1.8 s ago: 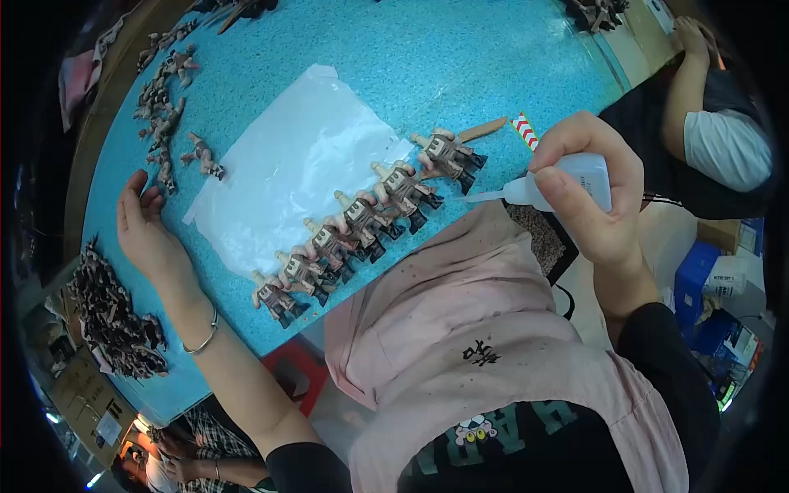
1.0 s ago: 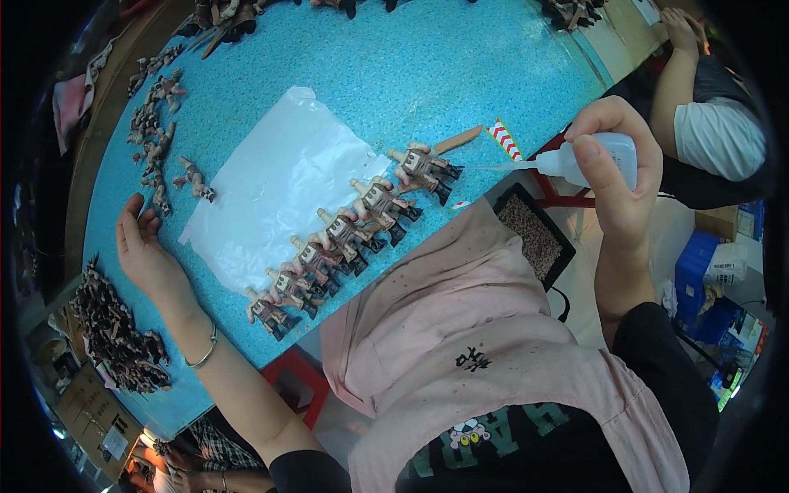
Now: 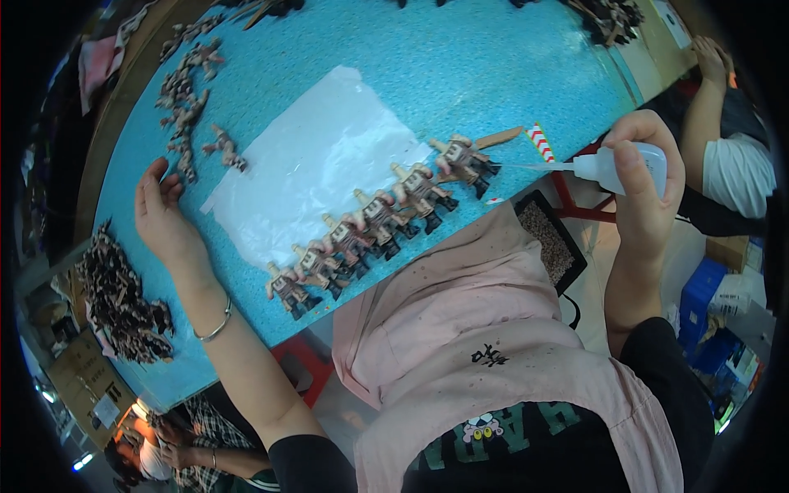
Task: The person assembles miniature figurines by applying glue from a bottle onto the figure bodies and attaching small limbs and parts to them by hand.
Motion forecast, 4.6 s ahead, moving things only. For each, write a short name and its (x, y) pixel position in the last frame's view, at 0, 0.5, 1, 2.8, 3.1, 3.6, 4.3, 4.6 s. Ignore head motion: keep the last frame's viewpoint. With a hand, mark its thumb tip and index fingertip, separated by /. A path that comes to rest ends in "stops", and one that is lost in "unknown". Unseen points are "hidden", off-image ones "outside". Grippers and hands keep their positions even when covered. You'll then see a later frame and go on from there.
small glue bottle with nozzle: (620, 168) (509, 219) (482, 226) outside outside (145, 11) hidden hidden
small figurine arms piece: (226, 148) (226, 148) (226, 148) (226, 148) (226, 148) (226, 145) (297, 138) (299, 133)
left hand: (145, 176)/(159, 159) (146, 173)/(160, 157) (148, 172)/(162, 156) (64, 404)/(49, 375) (96, 420)/(84, 394) (103, 436)/(95, 403) (317, 323)/(272, 300) (335, 314)/(278, 272)
right hand: (615, 148)/(611, 139) (488, 217)/(496, 200) (458, 225)/(465, 211) outside (174, 9)/outside (239, 156)/(258, 129) (318, 145)/(314, 136) (320, 141)/(314, 132)

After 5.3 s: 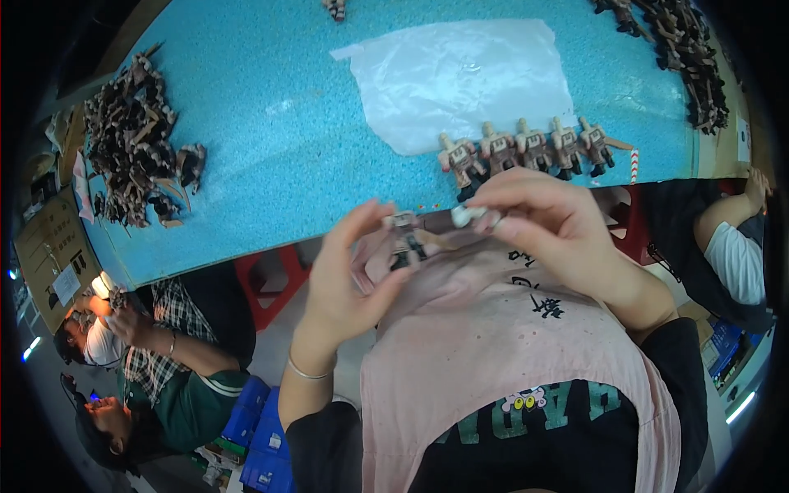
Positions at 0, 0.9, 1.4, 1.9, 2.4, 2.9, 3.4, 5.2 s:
figurine body with black boots: (404, 237) (424, 229) (429, 229) (408, 240) (449, 274) (451, 262) (455, 259) (174, 221)
small figurine arms piece: (475, 218) (431, 245) (431, 243) (405, 228) (439, 270) (447, 272) (454, 273) (179, 223)
small figurine arms piece: (334, 7) (334, 7) (334, 7) (334, 7) (334, 7) (334, 7) (334, 7) outside
left hand: (399, 266)/(362, 199) (438, 266)/(415, 201) (423, 240)/(417, 213) (378, 248)/(345, 213) (428, 272)/(437, 227) (440, 283)/(421, 228) (457, 298)/(454, 243) (194, 226)/(179, 212)
right hand: (499, 226)/(475, 204) (454, 254)/(446, 233) (454, 255)/(444, 231) (463, 244)/(442, 215) (469, 276)/(474, 281) (465, 285)/(463, 261) (463, 282)/(442, 228) outside

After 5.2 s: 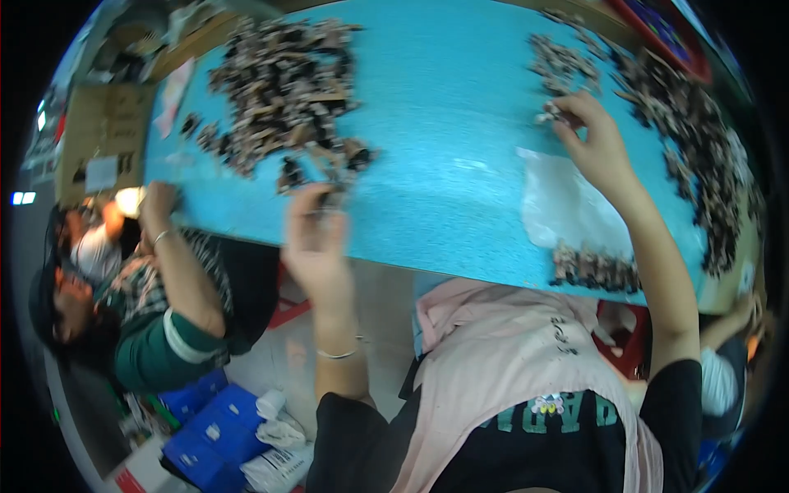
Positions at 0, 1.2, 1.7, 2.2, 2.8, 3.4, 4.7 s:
figurine body with black boots: (565, 264) (547, 255) (525, 284) (526, 287) (522, 290) (533, 307) (537, 315)
small figurine arms piece: (555, 115) (632, 245) (544, 294) (535, 293) (528, 295) (533, 299) (538, 324)
left hand: (338, 212)/(323, 190) (522, 279)/(543, 239) (515, 308)/(521, 263) (516, 311)/(524, 272) (511, 293)/(516, 277) (511, 305)/(508, 281) (534, 345)/(534, 312)
right hand: (556, 123)/(553, 108) (629, 240)/(611, 231) (547, 308)/(544, 289) (539, 306)/(537, 287) (534, 308)/(536, 286) (553, 299)/(543, 315) (536, 335)/(534, 293)

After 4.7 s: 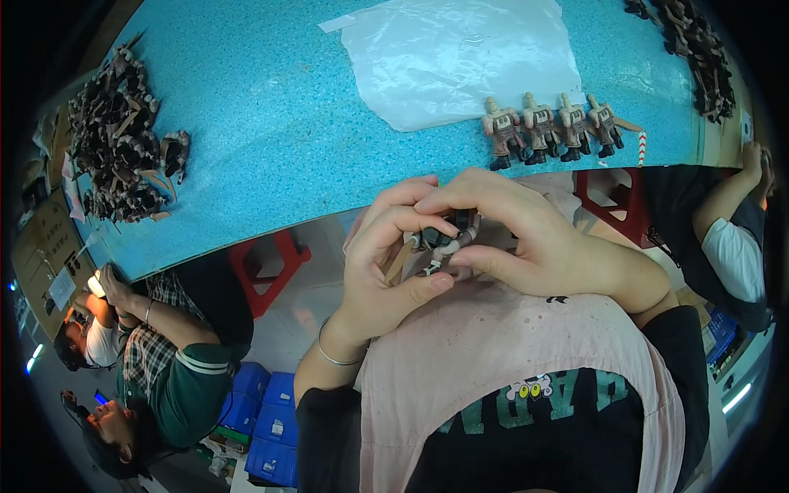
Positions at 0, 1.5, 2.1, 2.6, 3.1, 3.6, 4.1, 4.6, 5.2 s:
figurine body with black boots: (444, 237) (337, 200) (365, 187) (386, 194) (372, 187) (111, 175) hidden hidden hidden
figurine body with black boots: (503, 128) (503, 128) (503, 128) (503, 128) (503, 128) (503, 128) (503, 128) (505, 140) (454, 174)
small figurine arms piece: (444, 253) (350, 215) (381, 201) (395, 209) (381, 202) (114, 165) hidden hidden hidden
small figurine arms piece: hidden outside (538, 28) (498, 35) (516, 30) (547, 50) (556, 51) (557, 107) (460, 195)
left hand: (457, 280)/(446, 228) (358, 249)/(346, 192) (382, 248)/(375, 184) (401, 246)/(389, 185) (389, 232)/(379, 176) (124, 152)/(104, 155) (360, 154)/(339, 94) (484, 173)/(496, 110) (454, 213)/(441, 138)
right hand: (459, 262)/(423, 206) outside (532, 33)/(528, 17) (494, 41)/(490, 29) (515, 42)/(513, 29) (546, 58)/(541, 48) (559, 54)/(536, 44) (580, 105)/(550, 91) (484, 207)/(464, 182)

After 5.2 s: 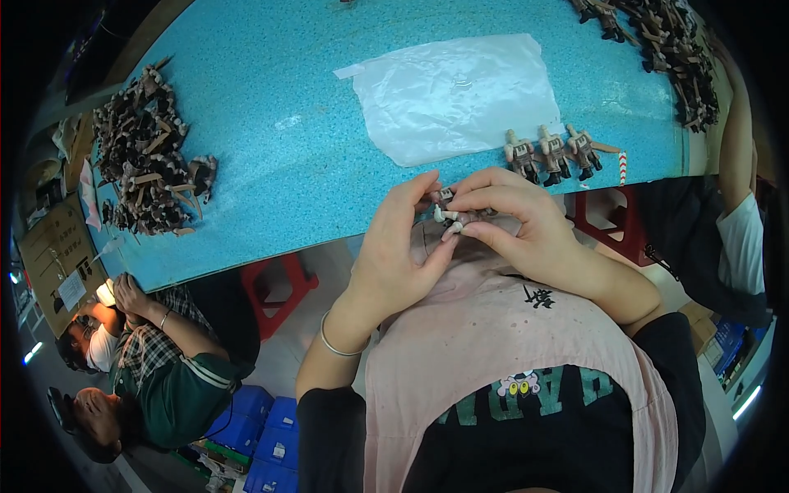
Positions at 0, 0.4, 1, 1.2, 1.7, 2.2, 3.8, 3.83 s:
figurine body with black boots: (445, 203) (444, 207) (444, 214) (447, 214) (425, 206) (455, 250) (437, 231) (437, 230)
small figurine arms piece: (451, 221) (449, 224) (448, 227) (448, 223) (418, 196) (443, 249) stops
left hand: (447, 237)/(435, 173) (454, 243)/(437, 179) (436, 233)/(432, 195) (435, 226)/(435, 201) (404, 225)/(389, 201) (441, 256)/(437, 213) (456, 277)/(449, 223) (456, 277)/(449, 224)
right hand: (472, 231)/(455, 209) (469, 231)/(456, 211) (468, 238)/(453, 218) (468, 234)/(455, 214) (469, 209)/(465, 216) (465, 246)/(484, 262) (464, 259)/(438, 198) (462, 263)/(432, 200)

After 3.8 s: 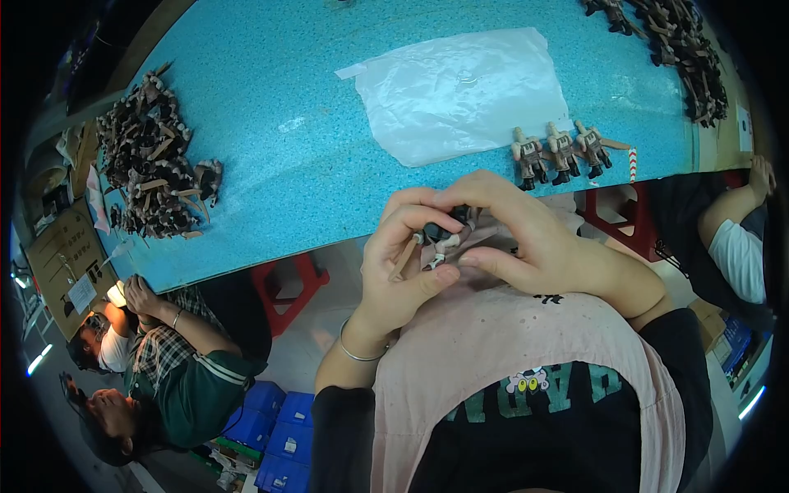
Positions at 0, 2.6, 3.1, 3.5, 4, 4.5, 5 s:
figurine body with black boots: (441, 233) (435, 236) (440, 234) (431, 219) (432, 217) (430, 208) (429, 201)
small figurine arms piece: (444, 248) (438, 247) (443, 244) (435, 230) (436, 227) (436, 218) (437, 211)
left hand: (461, 278)/(455, 224) (447, 252)/(448, 234) (447, 259)/(445, 231) (447, 248)/(444, 217) (447, 241)/(444, 210) (449, 237)/(441, 205) (449, 229)/(440, 198)

